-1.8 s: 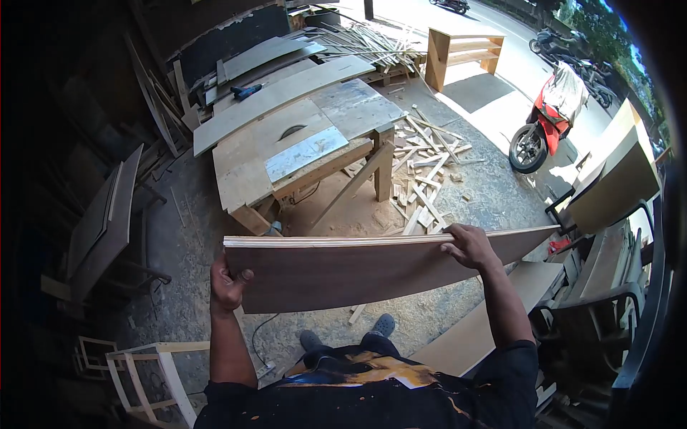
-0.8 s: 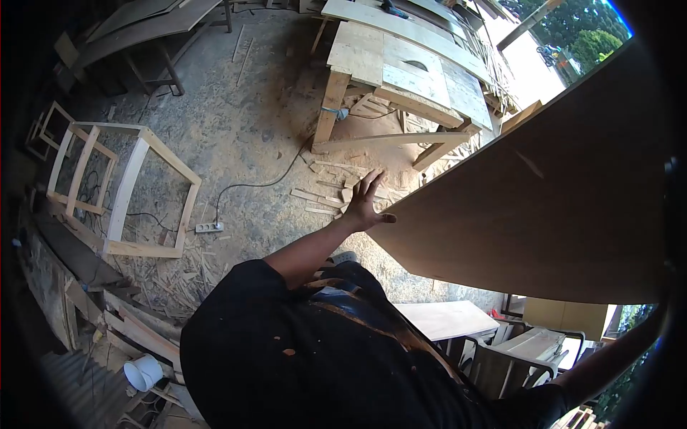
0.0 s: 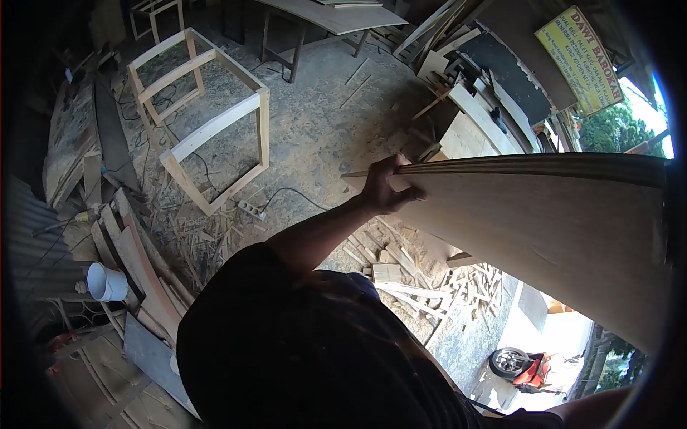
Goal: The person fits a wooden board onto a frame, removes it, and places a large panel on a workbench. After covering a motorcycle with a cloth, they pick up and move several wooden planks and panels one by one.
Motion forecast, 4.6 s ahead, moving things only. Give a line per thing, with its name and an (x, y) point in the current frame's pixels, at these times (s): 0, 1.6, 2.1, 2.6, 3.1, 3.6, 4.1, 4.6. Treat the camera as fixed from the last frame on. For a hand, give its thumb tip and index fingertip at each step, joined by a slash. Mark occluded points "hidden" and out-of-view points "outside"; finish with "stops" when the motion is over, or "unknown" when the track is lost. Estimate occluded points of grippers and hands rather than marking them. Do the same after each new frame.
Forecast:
large reddish-brown plywood panel: (547, 225) outside outside (402, 44) (396, 65) (395, 74) (397, 73) (379, 53)
left hand: (426, 199)/(412, 175) outside outside outside (363, 25)/(355, 28) (370, 34)/(362, 37) (372, 37)/(364, 39) (342, 11)/(337, 13)

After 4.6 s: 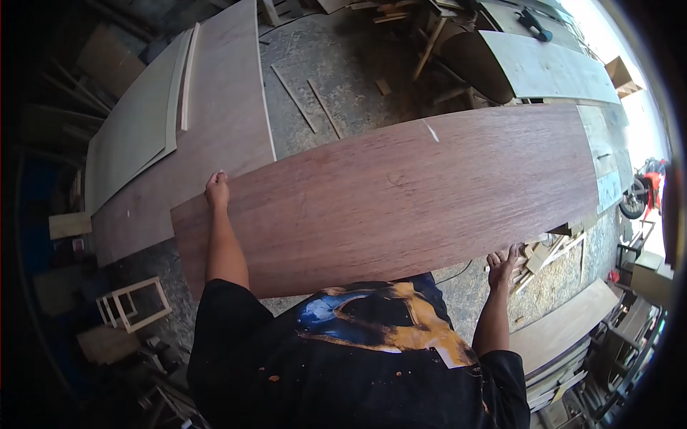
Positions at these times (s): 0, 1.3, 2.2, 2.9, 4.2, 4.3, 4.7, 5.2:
large reddish-brown plywood panel: (413, 198) (392, 204) (400, 199) (420, 190) (475, 177) (482, 175) (509, 172) (508, 170)
left hand: (221, 172)/(225, 180) (177, 260)/(181, 264) (192, 265)/(198, 268) (197, 262)/(202, 264) (220, 251)/(223, 253) (226, 250)/(228, 252) (252, 250)/(251, 249) (250, 254)/(252, 250)
right hand: (515, 245)/(512, 246) (452, 253)/(473, 258) (468, 242)/(489, 251) (485, 237)/(504, 247) (527, 219)/(541, 229) (532, 217)/(545, 226) (543, 210)/(554, 220) (499, 238)/(508, 241)

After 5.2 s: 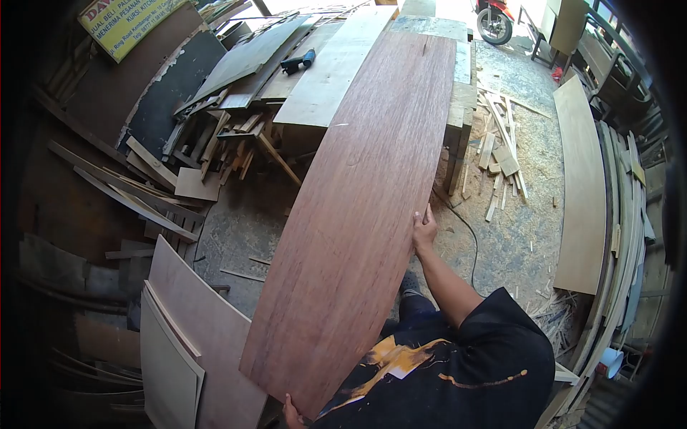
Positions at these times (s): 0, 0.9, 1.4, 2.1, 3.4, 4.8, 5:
large reddish-brown plywood panel: (360, 177) (374, 132) (379, 131) (389, 115) (393, 94) (407, 50) (410, 48)
left hand: (288, 392)/(294, 391) (309, 348)/(309, 355) (316, 342)/(315, 345) (324, 321)/(325, 324) (356, 254)/(358, 259) (396, 149)/(391, 160) (386, 157)/(381, 148)
right hand: (415, 213)/(428, 203) (435, 143)/(445, 136) (428, 175)/(447, 167) (419, 199)/(432, 188) (413, 224)/(436, 207) (434, 136)/(447, 126) (435, 139)/(450, 129)

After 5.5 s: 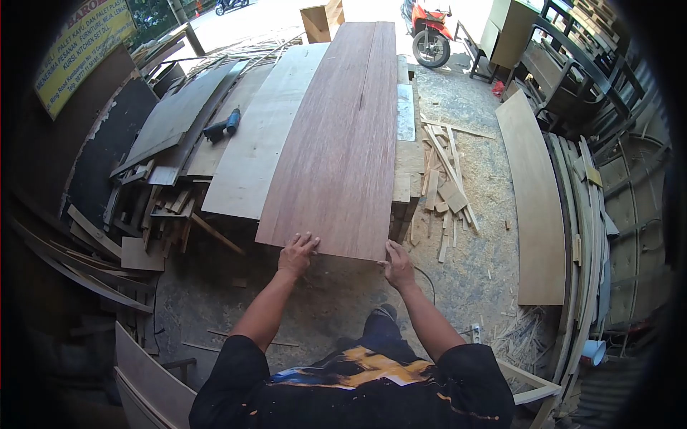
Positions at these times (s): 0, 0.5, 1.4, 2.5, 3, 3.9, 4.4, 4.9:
large reddish-brown plywood panel: (338, 118) (340, 91) (354, 78) (339, 83) (339, 77) (341, 75) stops
left hand: (313, 252)/(317, 239) (322, 203)/(326, 192) (326, 173)/(328, 163) (327, 148)/(330, 141) (332, 132)/(335, 125) (335, 120)/(337, 114) (337, 116)/(339, 110) (338, 114)/(339, 108)
right hand: (380, 263)/(388, 243) (387, 211)/(392, 194) (387, 181)/(394, 165) (386, 155)/(388, 144) (387, 138)/(389, 127) (388, 125)/(390, 116) (388, 121)/(390, 113) (388, 118)/(390, 109)

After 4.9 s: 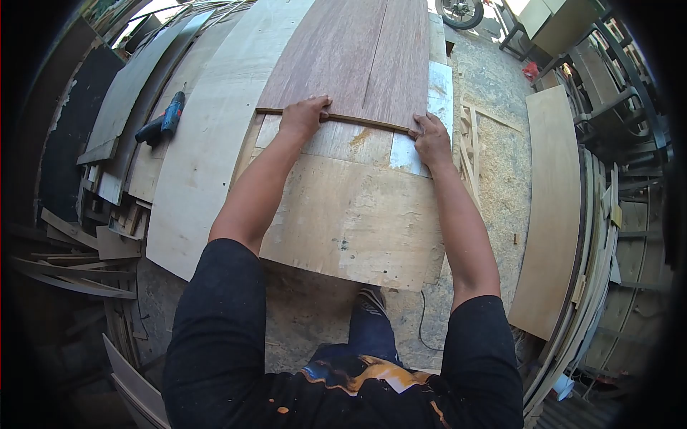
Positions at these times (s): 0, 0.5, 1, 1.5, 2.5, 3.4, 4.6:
large reddish-brown plywood panel: (338, 35) (340, 35) (344, 20) outside outside outside (165, 368)
narrow plywood strip: hidden hidden hidden (404, 18) outside outside outside
left hand: (325, 112)/(328, 101) (326, 107)/(329, 96) (324, 104)/(329, 95) (327, 100)/(330, 92) (296, 11)/outside (286, 13)/(288, 7) unknown
right hand: (413, 131)/(417, 115) (414, 124)/(418, 110) (415, 122)/(419, 109) (417, 118)/(420, 105) outside (536, 293)/(538, 284) (247, 345)/(241, 334)

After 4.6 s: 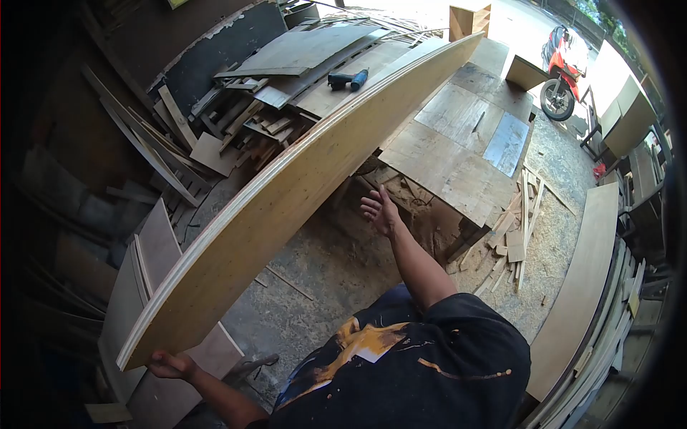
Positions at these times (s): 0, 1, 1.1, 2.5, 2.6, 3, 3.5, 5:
large reddish-brown plywood panel: (295, 182) (166, 344) (163, 352) outside outside outside (169, 403) hidden
left hand: (153, 353)/(145, 337) (180, 396)/(188, 397) (188, 406)/(196, 406) unknown
right hand: (382, 187)/(369, 193) (287, 227)/(290, 217) (270, 233)/(274, 222) unknown

